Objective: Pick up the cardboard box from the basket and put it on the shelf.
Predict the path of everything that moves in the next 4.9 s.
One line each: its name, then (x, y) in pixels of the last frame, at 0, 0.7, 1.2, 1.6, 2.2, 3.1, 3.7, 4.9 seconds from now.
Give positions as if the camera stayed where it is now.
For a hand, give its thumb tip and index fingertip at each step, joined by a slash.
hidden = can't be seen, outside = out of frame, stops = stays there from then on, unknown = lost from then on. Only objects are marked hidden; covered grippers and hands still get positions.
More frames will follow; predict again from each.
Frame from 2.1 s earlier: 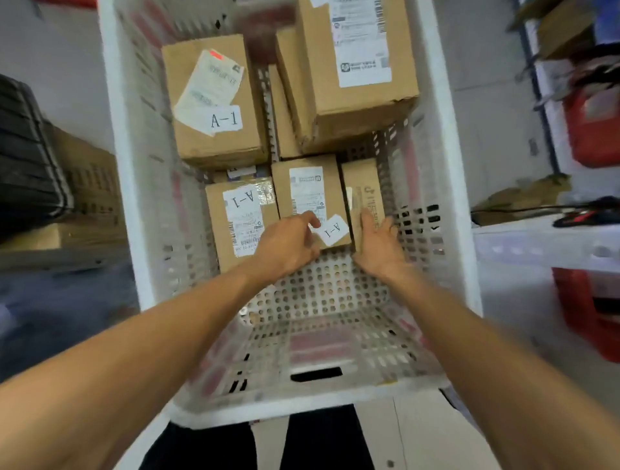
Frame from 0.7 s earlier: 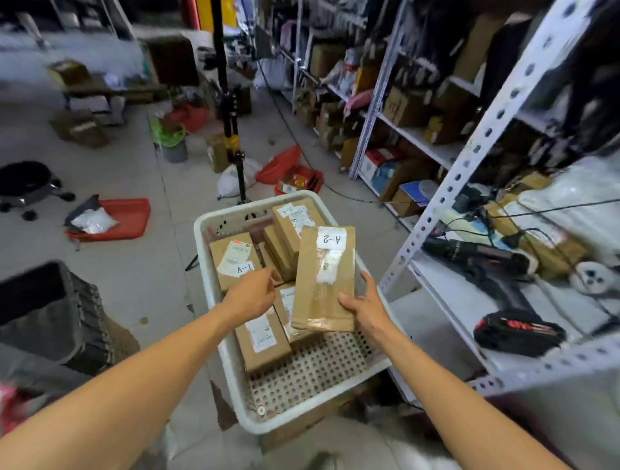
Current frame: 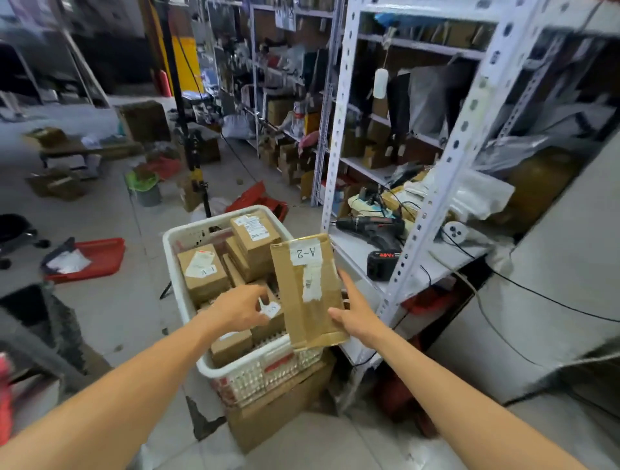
slim taped cardboard box labeled A-2: (308, 293) outside outside outside outside outside outside outside
left hand: (268, 316)/(266, 302) (493, 389)/(475, 369) outside outside outside outside outside outside
right hand: (328, 309)/(333, 267) (616, 425)/outside outside unknown

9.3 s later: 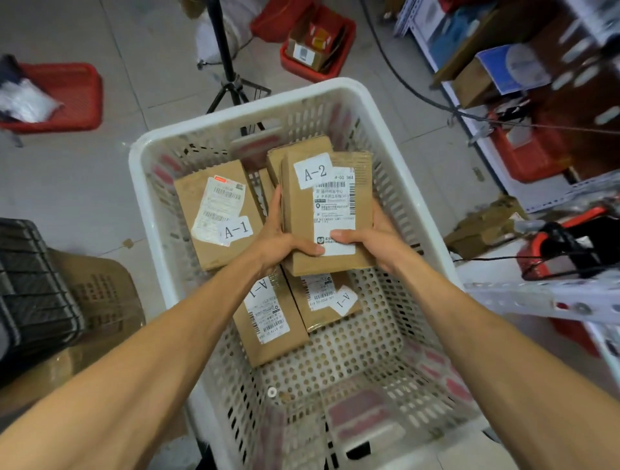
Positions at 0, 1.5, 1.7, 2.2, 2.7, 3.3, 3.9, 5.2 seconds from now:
cardboard box labeled A-2 with shipping label: (329, 211) hidden hidden hidden hidden hidden hidden outside

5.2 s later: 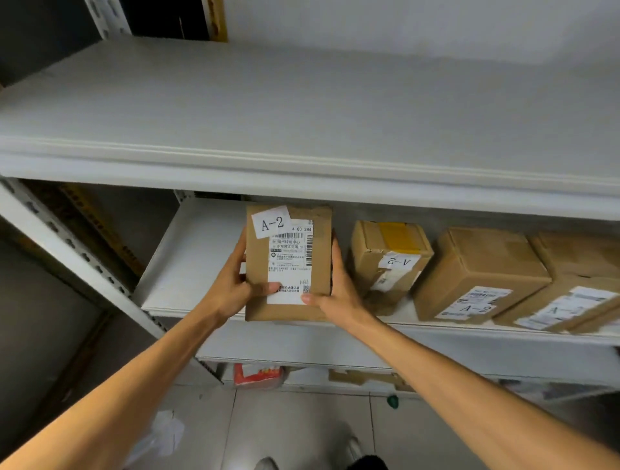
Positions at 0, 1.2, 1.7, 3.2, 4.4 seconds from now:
left hand: (283, 286)/(256, 229) (278, 295)/(254, 263) (268, 335)/(249, 301) unknown
right hand: (303, 299)/(331, 239) (309, 295)/(332, 270) (313, 335)/(317, 321) unknown

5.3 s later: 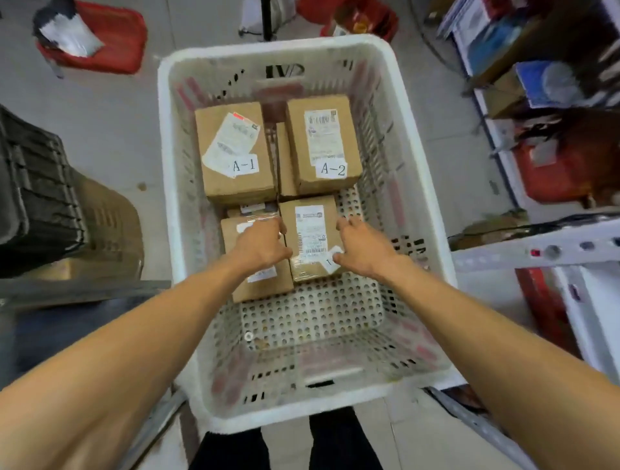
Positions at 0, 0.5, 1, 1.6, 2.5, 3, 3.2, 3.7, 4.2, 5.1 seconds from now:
cardboard box with A-1 tag on its corner: (313, 237) (318, 237) (340, 262) (353, 242) outside outside hidden hidden hidden hidden
left hand: (291, 250)/(284, 229) (307, 246)/(291, 225) (335, 281)/(306, 246) (348, 273)/(305, 209) unknown
right hand: (335, 252)/(339, 223) (325, 266)/(346, 225) (340, 292)/(361, 246) (352, 283)/(377, 220) outside outside unknown

